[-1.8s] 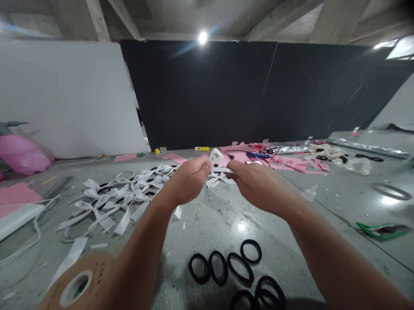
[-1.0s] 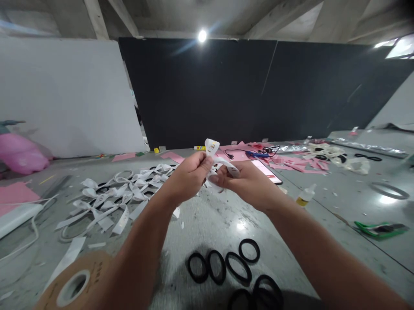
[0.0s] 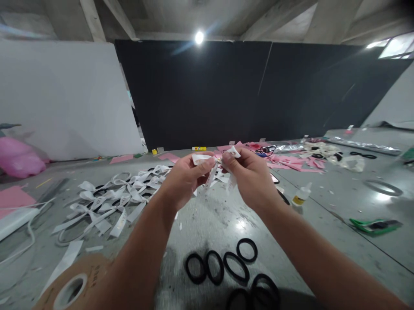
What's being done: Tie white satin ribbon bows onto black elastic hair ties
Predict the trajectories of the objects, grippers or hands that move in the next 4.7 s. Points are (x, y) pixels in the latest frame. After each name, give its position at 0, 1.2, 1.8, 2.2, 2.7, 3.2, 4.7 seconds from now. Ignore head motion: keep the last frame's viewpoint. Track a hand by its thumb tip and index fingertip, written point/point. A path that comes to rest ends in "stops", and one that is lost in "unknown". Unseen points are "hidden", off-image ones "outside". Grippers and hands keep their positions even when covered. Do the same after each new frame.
white satin ribbon bow: (217, 161) (216, 166) (216, 162) (219, 165) (210, 167) (209, 168) (219, 214)
left hand: (218, 160)/(216, 159) (213, 147)/(214, 167) (216, 150)/(216, 153) (214, 157)/(216, 156) (212, 164)/(211, 171) (214, 166)/(208, 179) (217, 210)/(210, 218)
right hand: (223, 153)/(223, 164) (226, 156)/(221, 165) (221, 154)/(215, 166) (210, 166)/(213, 178) (208, 179)/(214, 188) (208, 178)/(214, 187) (225, 208)/(213, 226)

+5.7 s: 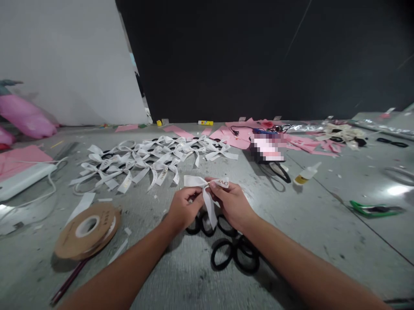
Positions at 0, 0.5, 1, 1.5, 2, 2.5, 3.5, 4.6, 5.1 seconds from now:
white satin ribbon bow: (206, 187) (201, 190) (197, 196) (204, 188) (211, 184) (210, 182) (210, 182) (202, 184) (198, 188)
right hand: (209, 182)/(205, 181) (206, 189)/(198, 194) (201, 196)/(197, 197) (204, 188)/(207, 193) (209, 182)/(211, 191) (207, 184)/(208, 191) (207, 184)/(211, 195) (205, 185)/(206, 186) (212, 180)/(212, 180)

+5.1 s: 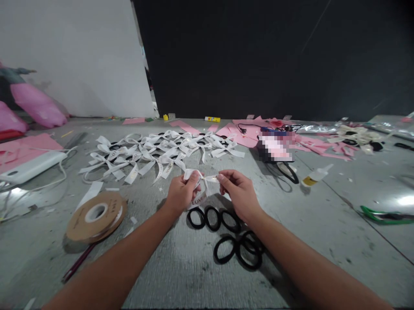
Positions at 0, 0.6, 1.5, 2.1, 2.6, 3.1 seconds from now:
white satin ribbon bow: (204, 183) (213, 178) (219, 176) stops
small glue bottle with yellow label: (315, 177) (315, 177) (315, 180) (304, 159) (326, 148) (362, 130)
left hand: (200, 170)/(203, 177) (204, 181)/(201, 174) (213, 192)/(216, 178) (217, 196)/(224, 182) (215, 191)/(225, 179) (225, 201)/(232, 196)
right hand: (218, 175)/(218, 176) (226, 168)/(228, 165) (308, 176)/(316, 176) (308, 171)/(311, 166) (292, 150)/(292, 142) (350, 134)/(348, 125)

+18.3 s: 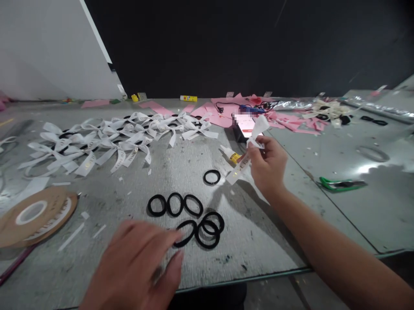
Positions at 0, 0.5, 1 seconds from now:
white satin ribbon bow: (253, 142) (268, 139) (296, 128)
left hand: (179, 254)/(184, 240) (229, 183)/(227, 184) (204, 208)/(202, 170)
right hand: (247, 144)/(250, 141) (260, 137)/(260, 142) (250, 142)/(249, 138)

